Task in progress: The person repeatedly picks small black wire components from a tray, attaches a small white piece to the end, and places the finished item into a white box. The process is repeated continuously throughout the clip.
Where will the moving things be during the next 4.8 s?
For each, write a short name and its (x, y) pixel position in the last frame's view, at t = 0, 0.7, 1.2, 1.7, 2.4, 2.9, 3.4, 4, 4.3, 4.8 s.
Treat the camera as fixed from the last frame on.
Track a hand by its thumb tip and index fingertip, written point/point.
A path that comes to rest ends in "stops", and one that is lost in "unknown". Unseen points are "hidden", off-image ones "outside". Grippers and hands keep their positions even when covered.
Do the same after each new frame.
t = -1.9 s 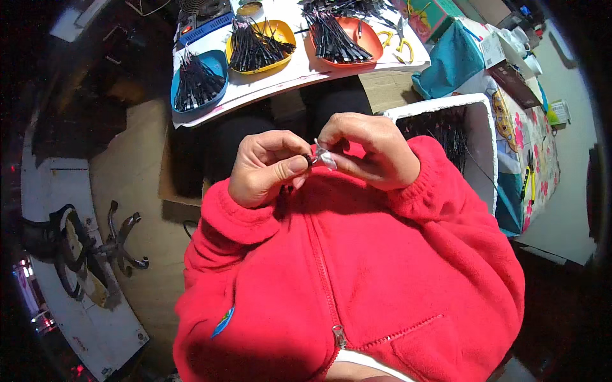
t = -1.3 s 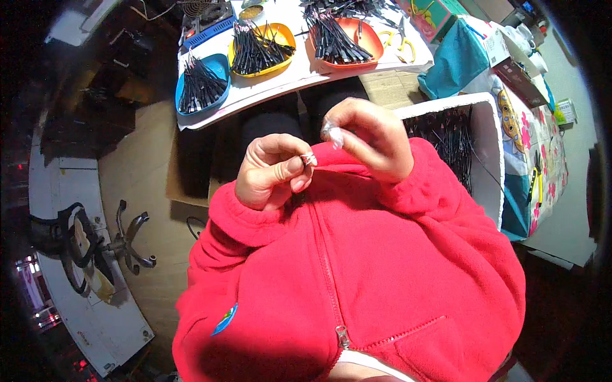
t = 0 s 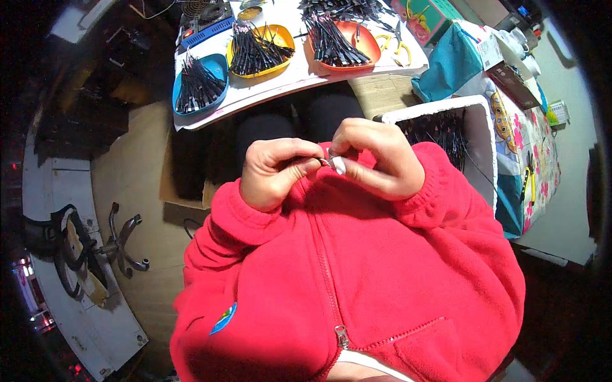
black cable bundle with joined ends: (316, 161) (309, 111) (279, 66) (247, 35) hidden hidden (203, 17) (208, 23) (210, 25) outside
left hand: (317, 162)/(321, 158) (297, 111)/(314, 106) (271, 72)/(280, 67) (244, 38)/(247, 30) (248, 22)/(247, 21) (247, 23)/(246, 23) (202, 17)/(200, 14) (205, 21)/(207, 20) (205, 22)/(207, 21) outside
right hand: (338, 163)/(335, 159) (324, 113)/(325, 92) (294, 69)/(293, 40) (296, 42)/(293, 21) (312, 45)/(304, 40) (309, 48)/(301, 44) (314, 53)/(306, 49) (311, 57)/(303, 52) (312, 56)/(304, 51) (288, 40)/(278, 24)

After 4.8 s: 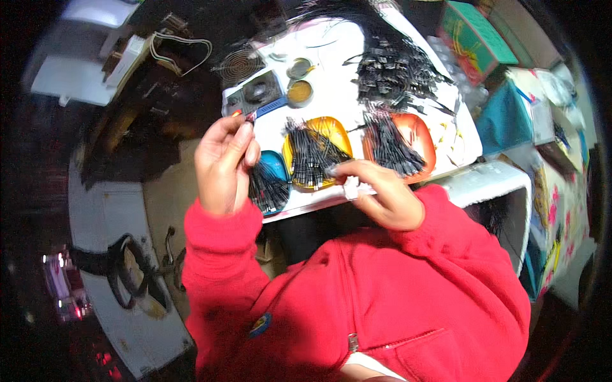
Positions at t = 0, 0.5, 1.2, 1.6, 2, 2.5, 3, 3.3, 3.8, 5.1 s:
black cable bundle with joined ends: (251, 124) (526, 251) (485, 214) hidden hidden hidden hidden hidden hidden hidden
short black cable with silver plug: hidden hidden hidden hidden hidden (258, 176) (238, 179) (274, 206) (287, 199) (321, 210)
short black cable with slim plug: hidden hidden hidden hidden hidden hidden (331, 141) (336, 135) (320, 153) (326, 206)
left hand: (244, 128)/(249, 120) (336, 207)/(342, 168) (314, 213)/(318, 207) (312, 216)/(317, 211) (269, 201)/(269, 194) (255, 165)/(250, 172) (232, 177)/(230, 174) (259, 181)/(265, 180) (280, 191)/(280, 186) (315, 210)/(322, 202)
right hand: (350, 191)/(340, 170) (527, 270)/(512, 254) (487, 215)/(489, 217) (483, 209)/(483, 209) (481, 206)/(491, 205) (420, 183)/(424, 182) (330, 133)/(344, 136) (334, 122)/(341, 121) (322, 145)/(320, 137) (334, 203)/(330, 193)

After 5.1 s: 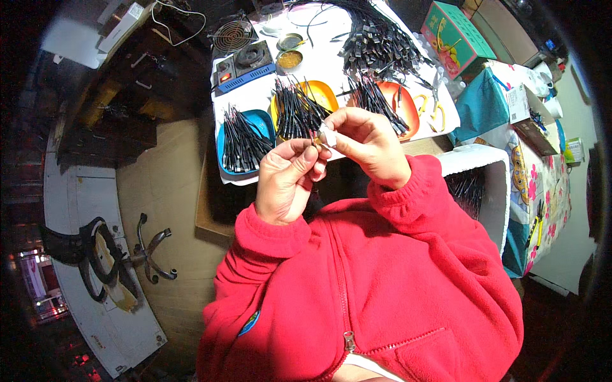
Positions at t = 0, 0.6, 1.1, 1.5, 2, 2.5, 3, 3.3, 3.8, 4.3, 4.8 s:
short black cable with silver plug: (313, 151) (316, 166) (321, 162) (321, 155) (337, 157) (330, 139) (343, 140) (334, 147) (345, 142) (347, 139) (345, 147)
short black cable with slim plug: (318, 145) (319, 161) (324, 159) (323, 153) (339, 156) (331, 139) (344, 141) (335, 147) (346, 142) (347, 138) (346, 147)
short black cable with wide plug: hidden hidden hidden hidden hidden (372, 107) (351, 125) (337, 140) (348, 139) (349, 135) (347, 144)
left hand: (307, 149)/(314, 144) (309, 160)/(321, 152) (313, 157)/(321, 150) (316, 157)/(317, 148) (333, 155)/(335, 148) (327, 132)/(330, 130) (335, 117)/(339, 112) (331, 130)/(335, 124) (346, 139)/(350, 133) (341, 137)/(351, 134) (341, 147)/(351, 144)
right hand: (327, 139)/(322, 132) (327, 145)/(319, 144) (329, 144)/(322, 143) (331, 138)/(324, 143) (342, 146)/(335, 145) (375, 105)/(383, 104) (358, 140)/(368, 133) (351, 149)/(361, 142) (354, 131)/(358, 129) (361, 126)/(355, 129) (358, 136)/(350, 134)

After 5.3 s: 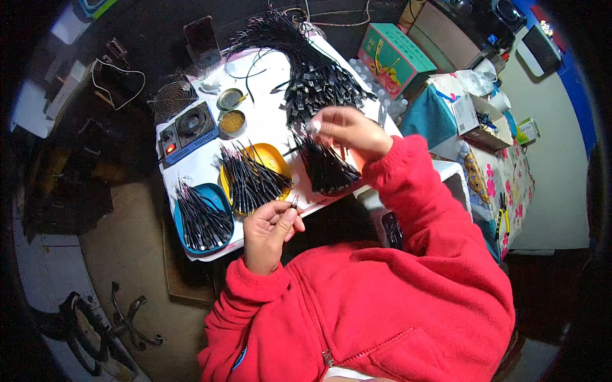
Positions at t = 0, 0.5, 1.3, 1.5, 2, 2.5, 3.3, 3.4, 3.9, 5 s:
short black cable with silver plug: (294, 207) (284, 207) (247, 195) (259, 227) (249, 255) (287, 270) (295, 235) (299, 237) (301, 243) (302, 237)
short black cable with slim plug: (295, 206) (285, 207) (250, 196) (261, 227) (251, 255) (289, 270) (296, 235) (300, 237) (301, 243) (303, 237)
short black cable with wide plug: (295, 205) (286, 206) (251, 198) (263, 229) (254, 257) (291, 271) (297, 234) (300, 236) (301, 242) (303, 237)
long black USB cable: hidden (321, 57) (279, 222) (279, 231) (273, 243) (282, 232) (298, 232) (304, 238) stops
left hand: (293, 211)/(298, 208) (283, 208)/(289, 208) (219, 159)/(232, 154) (234, 193)/(242, 186) (224, 224)/(233, 222) (276, 256)/(284, 252) (290, 236)/(297, 229) (293, 237)/(298, 230) (292, 245)/(298, 230) (301, 240)/(311, 239)
right hand: (316, 127)/(315, 129) (322, 62)/(336, 61) (301, 252)/(301, 242) (300, 250)/(297, 241) (299, 254)/(294, 245) (294, 214)/(278, 206) (307, 235)/(301, 226) (307, 233)/(303, 225) (313, 231)/(306, 229) (307, 228)/(290, 207)

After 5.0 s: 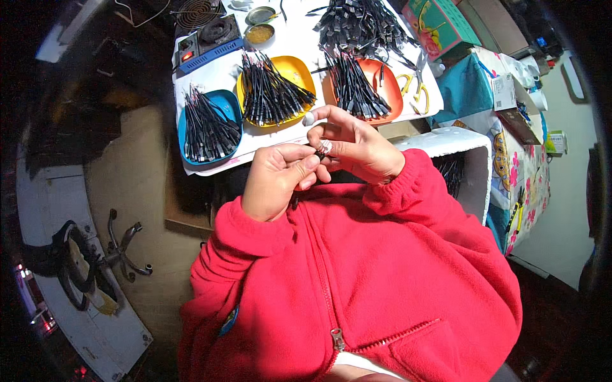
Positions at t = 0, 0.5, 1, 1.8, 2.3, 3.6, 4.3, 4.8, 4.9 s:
short black cable with silver plug: (318, 156) (312, 145) (308, 159) (305, 178) (318, 184) (318, 188) (304, 182) (314, 188) (315, 186)
short black cable with slim plug: (318, 156) (312, 145) (309, 158) (306, 178) (318, 184) (319, 188) (305, 182) (314, 188) (316, 186)
short black cable with wide plug: (319, 156) (312, 144) (309, 158) (306, 177) (319, 184) (319, 187) (305, 181) (315, 187) (316, 185)
long black USB cable: (320, 155) (313, 143) (310, 157) (311, 172) (320, 183) (321, 186) (313, 176) (316, 186) (317, 185)
left hand: (315, 159)/(327, 161) (309, 147)/(319, 151) (306, 165)/(313, 167) (297, 183)/(304, 190) (314, 188)/(319, 192) (310, 186)/(318, 189) (288, 182)/(299, 176) (300, 186)/(312, 179) (307, 187)/(314, 181)
right hand: (326, 144)/(310, 119) (316, 133)/(307, 111) (308, 150)/(302, 129) (329, 167)/(325, 149) (329, 182)/(332, 174) (333, 187)/(327, 170) (336, 179)/(330, 159) (330, 188)/(327, 174) (328, 187)/(328, 176)

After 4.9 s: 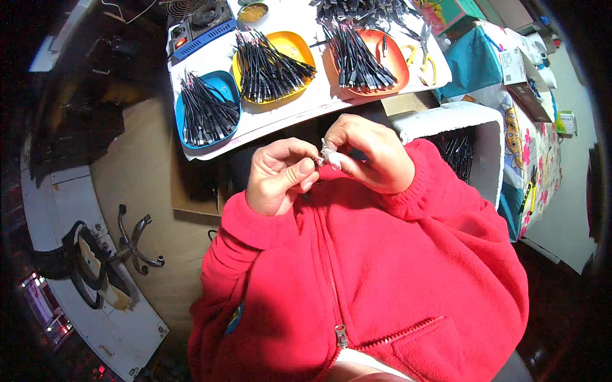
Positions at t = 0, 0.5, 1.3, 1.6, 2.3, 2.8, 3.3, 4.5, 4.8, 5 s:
short black cable with silver plug: (318, 161) (312, 156) (322, 168) (322, 164) (273, 92) hidden hidden (202, 24) (202, 23) (194, 17)
short black cable with slim plug: (319, 161) (313, 156) (323, 168) (323, 164) (274, 92) hidden hidden (202, 24) (202, 23) (194, 17)
short black cable with wide plug: (319, 160) (313, 155) (323, 167) (323, 164) (274, 92) hidden hidden (202, 24) (202, 23) (194, 17)
long black USB cable: (320, 160) (315, 154) (324, 166) (324, 164) (275, 94) hidden hidden (230, 154) (230, 155) (235, 147)
left hand: (309, 163)/(317, 156) (306, 156)/(310, 149) (310, 169)/(321, 159) (315, 167)/(318, 160) (267, 92)/(269, 86) (250, 16)/(249, 14) (251, 18)/(250, 15) (196, 20)/(197, 21) (194, 20)/(195, 20) (188, 18)/(186, 15)
right hand: (333, 162)/(332, 150) (334, 157)/(330, 137) (334, 168)/(338, 158) (339, 161)/(334, 151) (341, 127)/(337, 111) (324, 169)/(320, 166) (322, 165)/(319, 162) (318, 159)/(316, 158) stops

